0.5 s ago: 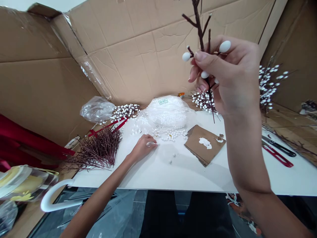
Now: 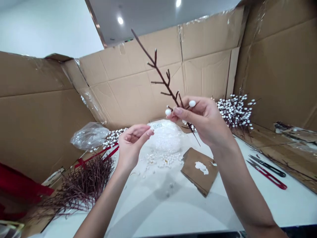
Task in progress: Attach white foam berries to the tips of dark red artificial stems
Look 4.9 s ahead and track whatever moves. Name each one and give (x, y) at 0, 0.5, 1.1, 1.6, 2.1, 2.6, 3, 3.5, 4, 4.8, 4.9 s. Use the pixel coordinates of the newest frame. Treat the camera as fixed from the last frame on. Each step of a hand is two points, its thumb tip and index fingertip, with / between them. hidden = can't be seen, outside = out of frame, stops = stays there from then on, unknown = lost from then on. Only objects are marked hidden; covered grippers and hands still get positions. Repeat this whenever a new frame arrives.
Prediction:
dark red artificial stem with white berries: (169, 89) (162, 93) (161, 96) (161, 95) (160, 95) (162, 95) (163, 94) (163, 94) (159, 95) (157, 98) (157, 97)
white foam berry: hidden (158, 107) (159, 109) (159, 110) (157, 110) (159, 110) (159, 111) (159, 111) (158, 111) stops
left hand: (153, 133)/(151, 130) (156, 108)/(157, 106) (158, 110)/(160, 109) (158, 110)/(161, 110) (155, 108)/(159, 109) (158, 110)/(160, 110) (159, 111)/(160, 109) (161, 112)/(160, 109) (156, 110)/(159, 108) (158, 111)/(160, 112) (156, 111)/(160, 112)
right hand: (171, 108)/(179, 116) (165, 111)/(170, 119) (164, 112)/(169, 119) (163, 113)/(165, 119) (160, 115)/(163, 118) (162, 115)/(165, 119) (164, 113)/(165, 119) (164, 113)/(164, 119) (163, 116)/(164, 119) (160, 115)/(161, 122) (157, 115)/(161, 121)

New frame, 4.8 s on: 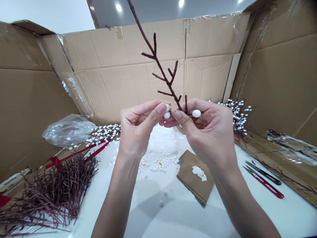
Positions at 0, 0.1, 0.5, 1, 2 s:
dark red artificial stem with white berries: (170, 86) (170, 84) (172, 88) (169, 82) (170, 79)
white foam berry: (167, 108) (167, 106) (162, 102) (160, 104) (156, 104)
left hand: (169, 104)/(170, 106) (167, 104)/(169, 106) (160, 99)/(161, 100) (159, 101)/(164, 103) (154, 102)/(159, 103)
right hand: (169, 110)/(172, 119) (167, 109)/(172, 118) (167, 109)/(167, 115) (168, 109)/(168, 119) (165, 113)/(165, 121)

